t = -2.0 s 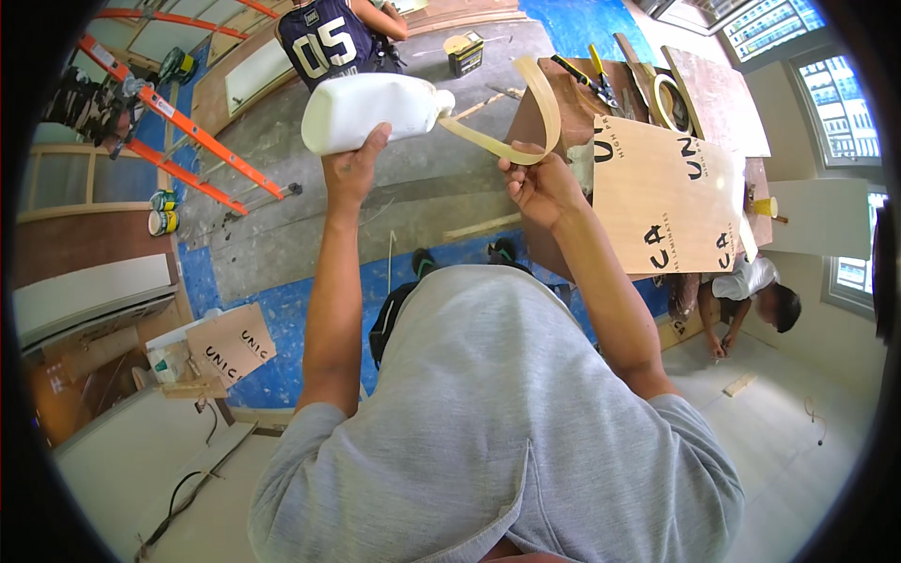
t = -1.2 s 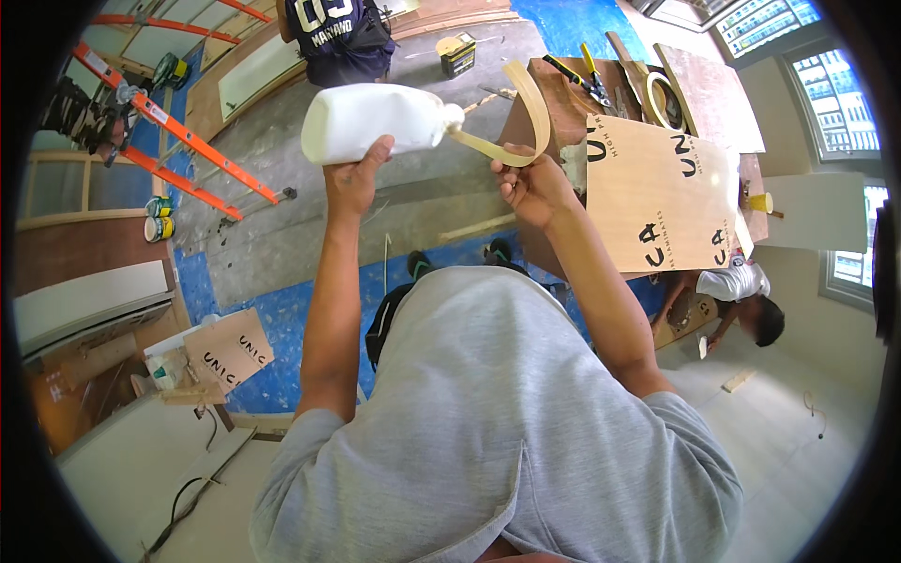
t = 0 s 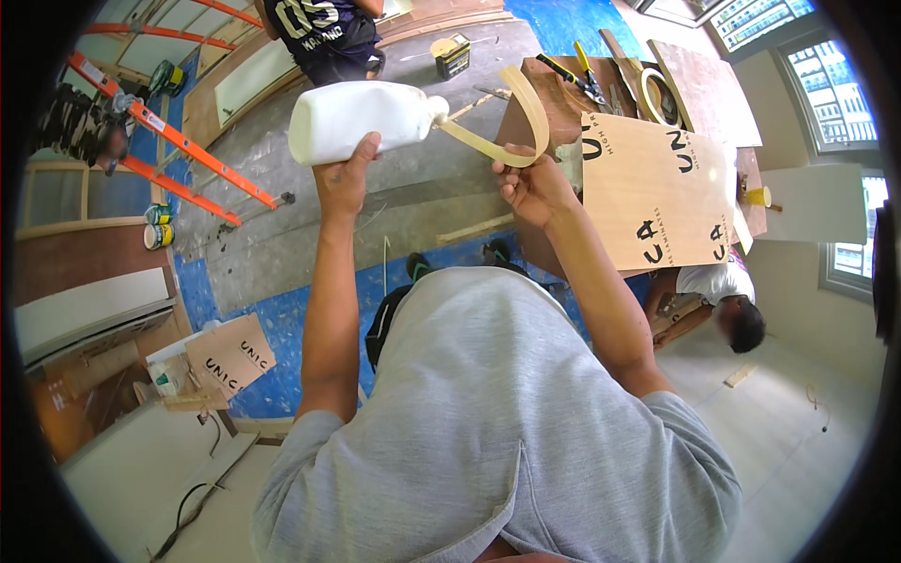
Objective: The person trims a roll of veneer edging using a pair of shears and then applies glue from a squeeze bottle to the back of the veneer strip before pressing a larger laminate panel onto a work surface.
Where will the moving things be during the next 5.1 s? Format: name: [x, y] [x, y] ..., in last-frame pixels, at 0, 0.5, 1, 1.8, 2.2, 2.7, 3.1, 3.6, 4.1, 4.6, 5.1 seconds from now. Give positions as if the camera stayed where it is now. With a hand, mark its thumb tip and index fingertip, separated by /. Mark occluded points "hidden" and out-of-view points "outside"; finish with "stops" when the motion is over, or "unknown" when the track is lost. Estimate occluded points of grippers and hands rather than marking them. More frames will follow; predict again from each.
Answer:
white glue squeeze bottle: [362, 121] [376, 129] [356, 121] [365, 120] [363, 116] [362, 109] [373, 114] [360, 111] [364, 119] [336, 110] [368, 136]
left hand: [378, 134]/[360, 113] [385, 141]/[369, 117] [367, 134]/[349, 109] [379, 134]/[361, 111] [369, 130]/[356, 105] [379, 122]/[366, 105] [387, 128]/[370, 105] [374, 123]/[353, 100] [381, 131]/[364, 111] [338, 121]/[330, 105] [370, 148]/[361, 128]

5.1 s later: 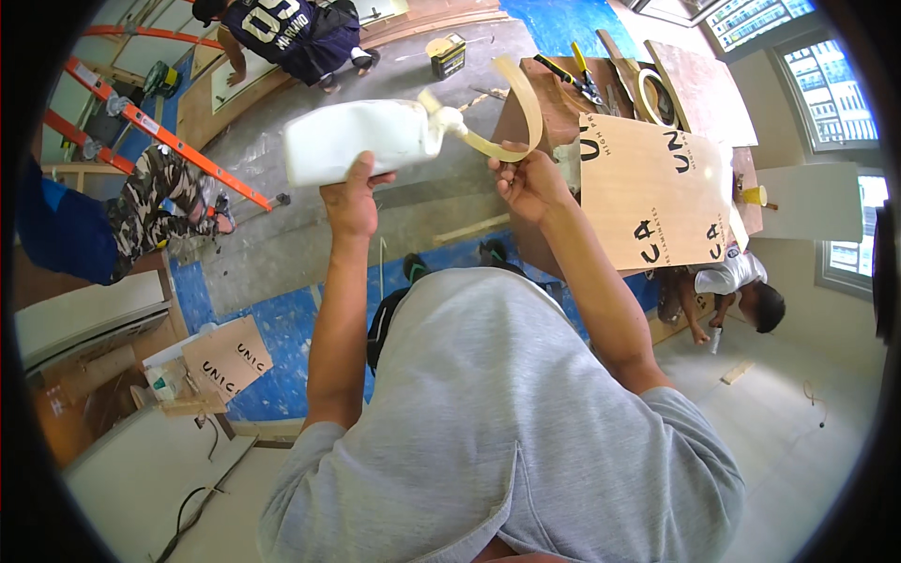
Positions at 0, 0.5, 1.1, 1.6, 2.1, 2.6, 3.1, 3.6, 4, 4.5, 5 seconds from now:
white glue squeeze bottle: [363, 139] [383, 133] [367, 128] [355, 124] [379, 126] [377, 126] [376, 155] [357, 188] [358, 227] [365, 147] [386, 83]
veneer edging strip: [515, 155] [516, 157] [517, 154] [518, 149] [519, 152] [504, 158] [496, 129] [492, 173] [505, 201] [537, 164] [634, 158]
left hand: [366, 152]/[356, 131] [392, 146]/[378, 124] unknown
right hand: [508, 144]/[500, 149] [508, 147]/[499, 149] [509, 143]/[499, 146] [506, 137]/[501, 144] [507, 138]/[499, 141] [510, 147]/[492, 142] [515, 127]/[487, 120] [519, 146]/[488, 131] [542, 153]/[514, 132] [554, 155]/[535, 142] [625, 165]/[615, 162]

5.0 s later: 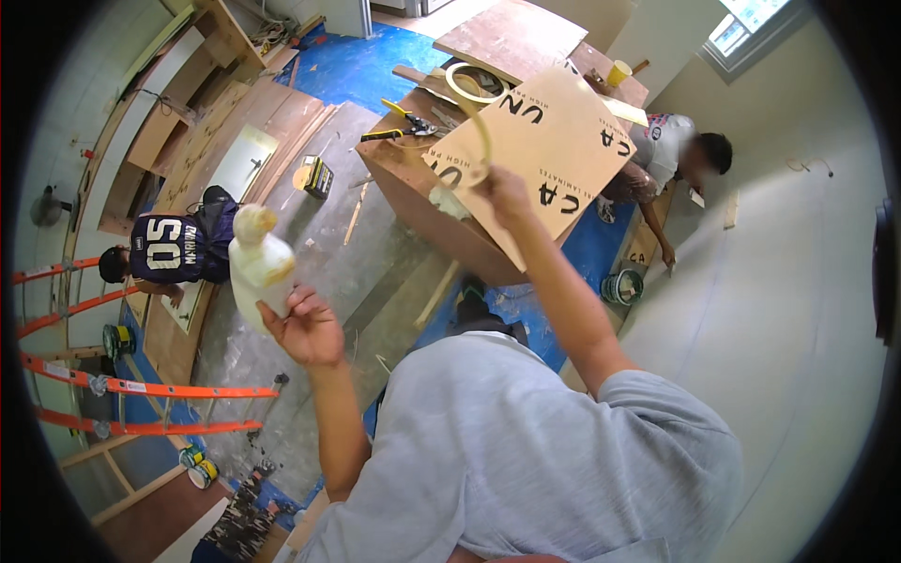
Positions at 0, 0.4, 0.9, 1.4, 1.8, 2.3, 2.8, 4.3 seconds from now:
white glue squeeze bottle: [260, 270] [290, 281] [303, 266] [308, 294] [316, 283] [330, 256] [356, 191] [438, 380]
veneer edging strip: [486, 152] [524, 84] [445, 72] [432, 105] [435, 116] stops
left hand: [260, 307]/[279, 269] [284, 307]/[300, 285] [292, 290]/[306, 271] [299, 317]/[311, 297] [305, 306]/[317, 287] [316, 273]/[336, 259] [337, 216]/[356, 198] [440, 405]/[437, 384]
right hand: [486, 163]/[478, 166] [546, 73]/[540, 76] [455, 81]/[451, 87] [436, 105]/[442, 107] [436, 99]/[438, 105] [551, 186]/[540, 156] [583, 261]/[565, 265] [496, 128]/[469, 119]

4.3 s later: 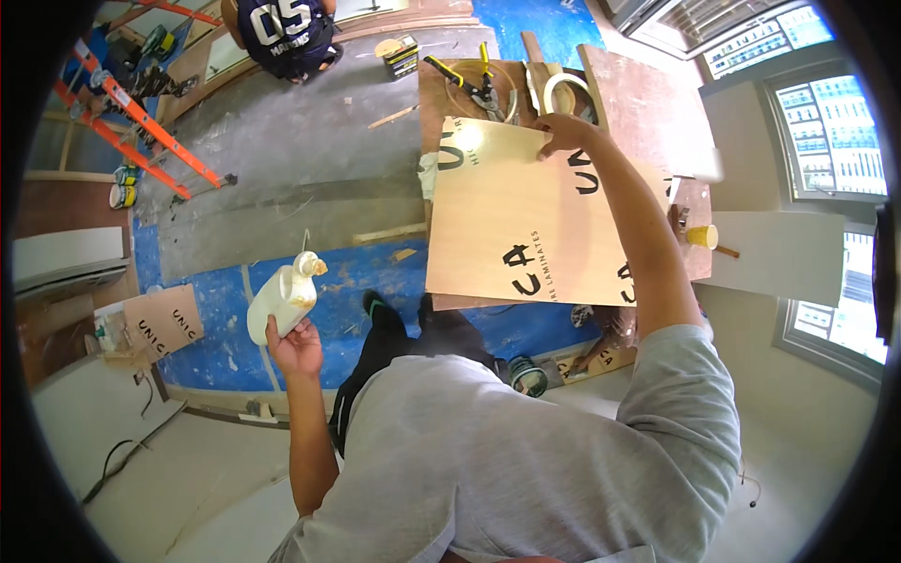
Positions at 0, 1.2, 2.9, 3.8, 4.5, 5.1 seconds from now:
white glue squeeze bottle: [284, 298] [308, 295] [252, 268] [270, 264] [270, 283] [339, 173]
laminate panel with white face and printed back: [538, 215] [534, 208] [481, 328] [477, 292] [463, 286] [452, 272]
left hand: [266, 317]/[281, 300] [289, 308]/[301, 295] [232, 279]/[253, 269] [248, 269]/[269, 266] [250, 293]/[268, 285] [336, 180]/[344, 176]
right hand: [545, 160]/[535, 130] [552, 163]/[537, 140] [444, 383]/[437, 347] [399, 321]/[409, 290] [444, 165]/[462, 145] [459, 191]/[478, 172]

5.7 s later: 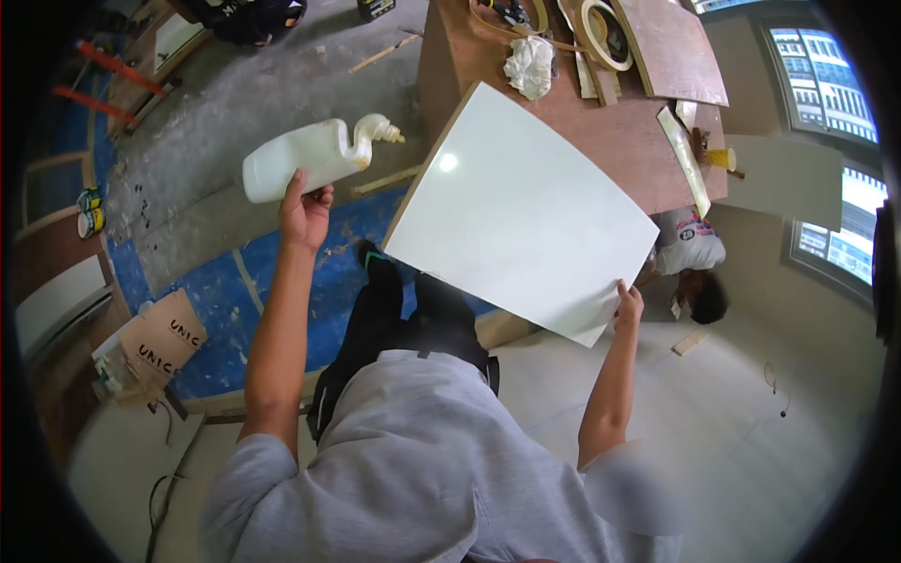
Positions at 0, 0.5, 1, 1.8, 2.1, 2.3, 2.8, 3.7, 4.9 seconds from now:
white glue squeeze bottle: [310, 158] [312, 162] [328, 125] [331, 146] [335, 140] [335, 133] [337, 126] [335, 131] [327, 135]
laminate panel with white face and printed back: [518, 211] [510, 195] [493, 195] stops
left hand: [298, 169]/[310, 165] [314, 173]/[319, 164] [339, 132]/[329, 123] [341, 154]/[329, 144] [344, 145]/[333, 137] [345, 139]/[334, 131] [347, 133]/[337, 124] [345, 138]/[336, 129] [337, 142]/[327, 132]
right hand: [620, 279]/[619, 280] [624, 221]/[651, 217] [477, 137]/[505, 111] unknown

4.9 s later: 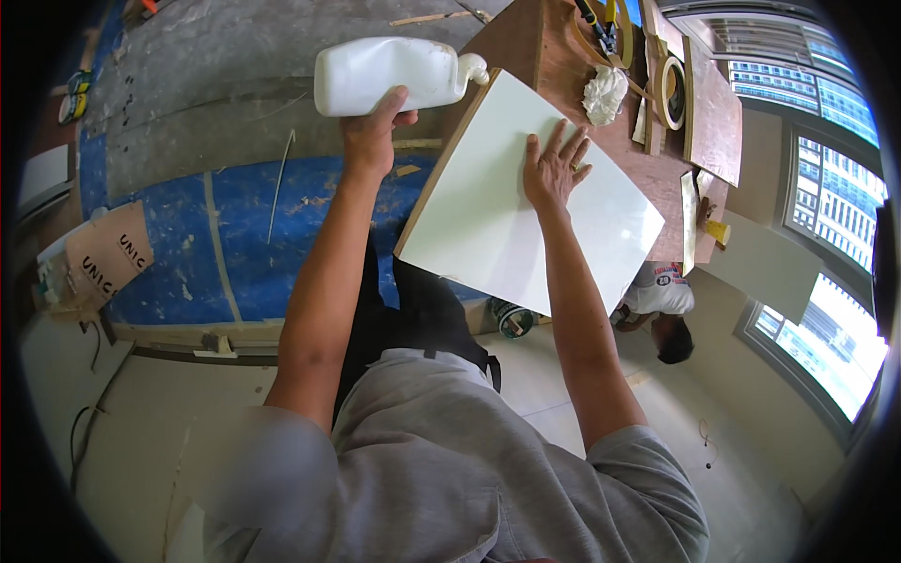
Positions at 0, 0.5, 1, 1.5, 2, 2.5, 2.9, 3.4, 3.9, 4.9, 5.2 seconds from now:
left hand: [404, 88]/[389, 73] [411, 80]/[397, 65] [412, 78]/[398, 61] [406, 83]/[393, 69] [405, 82]/[393, 69] [398, 95]/[387, 81] [390, 104]/[382, 89] [393, 104]/[382, 88] [392, 103]/[378, 85] [401, 87]/[389, 72] [399, 90]/[388, 76]

